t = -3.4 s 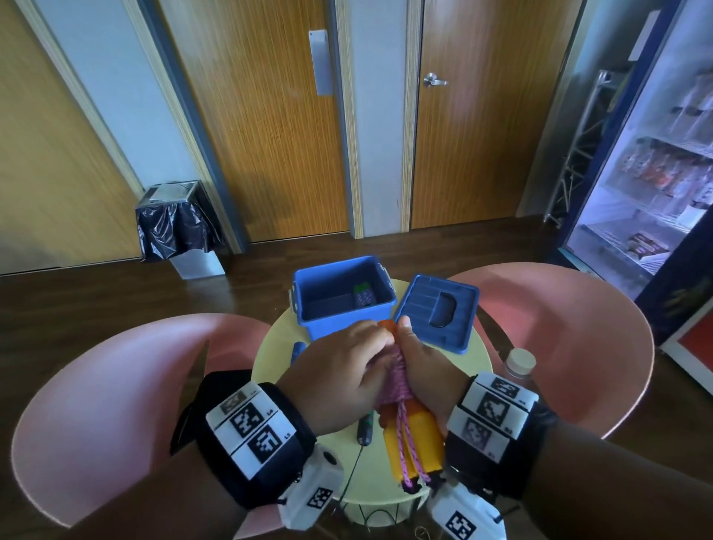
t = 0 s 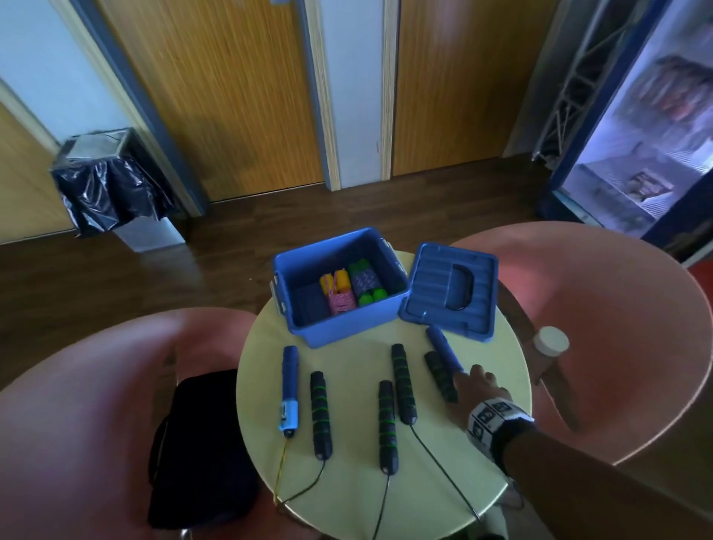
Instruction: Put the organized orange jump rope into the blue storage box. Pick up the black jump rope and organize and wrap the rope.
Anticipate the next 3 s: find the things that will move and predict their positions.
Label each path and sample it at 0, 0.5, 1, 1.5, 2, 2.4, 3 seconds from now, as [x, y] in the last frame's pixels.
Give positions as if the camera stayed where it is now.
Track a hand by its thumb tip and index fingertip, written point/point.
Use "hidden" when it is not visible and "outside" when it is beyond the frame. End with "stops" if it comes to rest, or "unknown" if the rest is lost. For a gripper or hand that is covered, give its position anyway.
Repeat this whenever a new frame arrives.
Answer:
black jump rope with green-ringed handles: [440, 375] [492, 373] [575, 370] outside outside [505, 509] outside

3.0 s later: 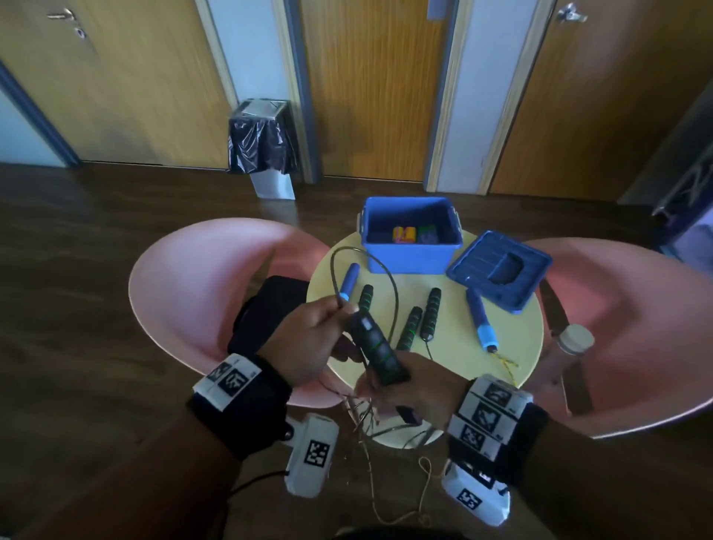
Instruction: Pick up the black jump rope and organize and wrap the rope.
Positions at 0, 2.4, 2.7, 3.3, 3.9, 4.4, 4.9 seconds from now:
black jump rope with green-ringed handles: [382, 359] [525, 222] [581, 217] [339, 307] [450, 270] [372, 308] [419, 293]
left hand: [351, 307]/[359, 328] [294, 344]/[287, 360] [229, 360]/[214, 388] [325, 335]/[322, 339] [275, 343]/[274, 371] [311, 278]/[324, 302] [332, 387]/[336, 369]
right hand: [370, 407]/[364, 391] [493, 217]/[491, 222] [549, 208]/[546, 217] [310, 345]/[326, 323] [415, 290]/[423, 281] [347, 341]/[354, 330] [375, 308]/[382, 302]

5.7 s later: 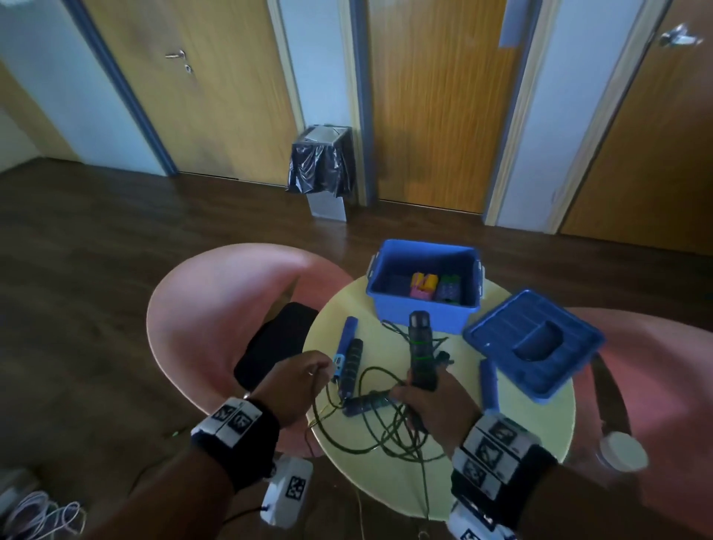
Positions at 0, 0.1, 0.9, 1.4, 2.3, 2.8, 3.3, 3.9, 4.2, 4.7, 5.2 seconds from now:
black jump rope with green-ringed handles: [422, 367] [410, 362] [361, 313] [381, 312] [397, 339] [426, 348] [431, 346] [457, 347] [457, 365] [416, 422] [379, 530]
left hand: [332, 370]/[332, 380] [340, 366]/[340, 375] [349, 319]/[350, 324] [330, 361]/[333, 364] [357, 397]/[360, 384] [351, 383]/[347, 371] [358, 360]/[353, 361] [374, 344]/[373, 354] [368, 383]/[370, 378] [309, 400]/[333, 378] [302, 431]/[337, 423]
right hand: [392, 393]/[411, 389] [383, 390]/[400, 386] [338, 334]/[346, 338] [357, 322]/[358, 335] [368, 346]/[369, 356] [397, 356]/[398, 364] [404, 355]/[404, 370] [431, 360]/[434, 376] [442, 396]/[446, 392] [416, 459]/[418, 444] outside

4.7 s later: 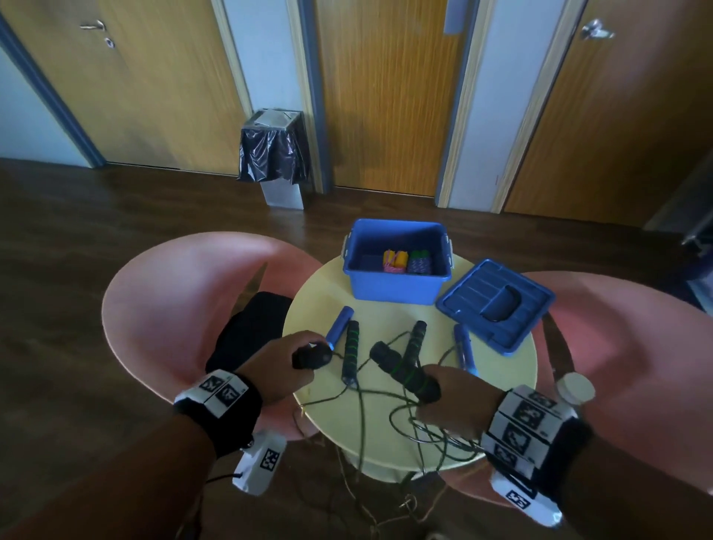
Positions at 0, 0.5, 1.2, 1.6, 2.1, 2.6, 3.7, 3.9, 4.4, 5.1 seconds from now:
black jump rope with green-ringed handles: [414, 379] [396, 477] [526, 397] [530, 413] [521, 421] [488, 458] [636, 368] [663, 368] [615, 383] [569, 416]
left hand: [307, 375]/[329, 350] [308, 403]/[342, 389] [440, 408]/[474, 405] [499, 441]/[528, 417] [540, 472]/[511, 400] [512, 486]/[502, 434] [561, 440]/[581, 484] [609, 451]/[573, 425] [599, 422]/[583, 384] [624, 452]/[578, 370]
right hand: [420, 410]/[419, 398] [399, 527]/[395, 507] [484, 390]/[468, 411] [510, 400]/[472, 403] [508, 407]/[472, 430] [503, 478]/[474, 402] [633, 365]/[594, 335] [637, 358]/[622, 340] [581, 361]/[540, 365] [582, 438]/[577, 407]

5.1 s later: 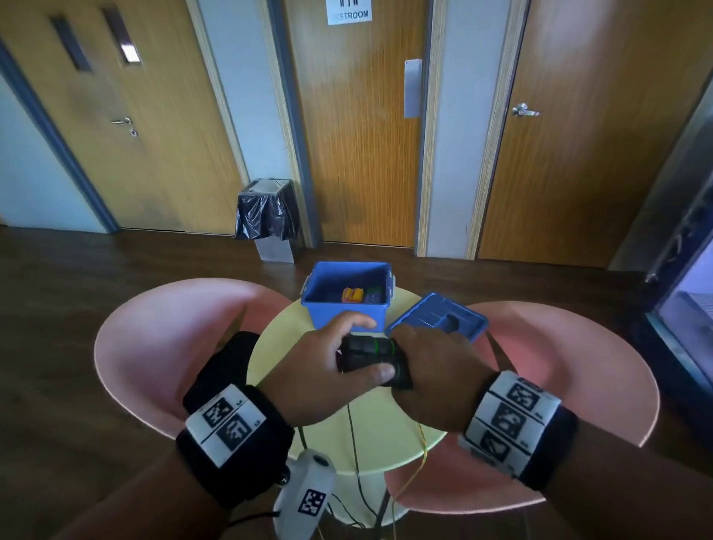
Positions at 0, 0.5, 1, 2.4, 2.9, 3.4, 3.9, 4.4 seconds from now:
black jump rope with green-ringed handles: [377, 359] [384, 353] [413, 381] [376, 329] [389, 320] [374, 360] [292, 353] [209, 335]
left hand: [388, 368]/[378, 327] [351, 335]/[361, 362] [365, 345]/[355, 376] [358, 341]/[362, 356] [362, 332]/[383, 352] [346, 339]/[330, 367] [274, 323]/[255, 342] [194, 291]/[187, 303]
right hand: [391, 377]/[397, 361] [396, 367]/[399, 348] [401, 398]/[382, 382] [396, 341]/[395, 311] [398, 340]/[403, 325] [360, 381]/[368, 376] [266, 361]/[264, 354] [184, 321]/[173, 317]

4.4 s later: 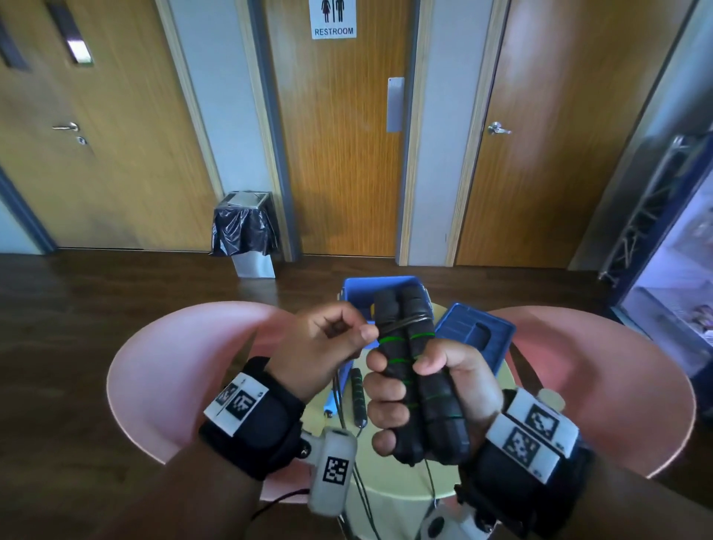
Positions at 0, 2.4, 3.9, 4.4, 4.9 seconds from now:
black jump rope with green-ringed handles: [419, 376] [363, 341] [507, 315] [573, 312] [587, 308]
left hand: [376, 329]/[361, 341] [355, 298]/[346, 273] [491, 282]/[481, 271] [546, 281]/[525, 253] [554, 281]/[534, 268]
right hand: [398, 365]/[371, 360] [340, 370]/[342, 354] [487, 335]/[490, 317] [585, 326]/[541, 322] [608, 305]/[557, 315]

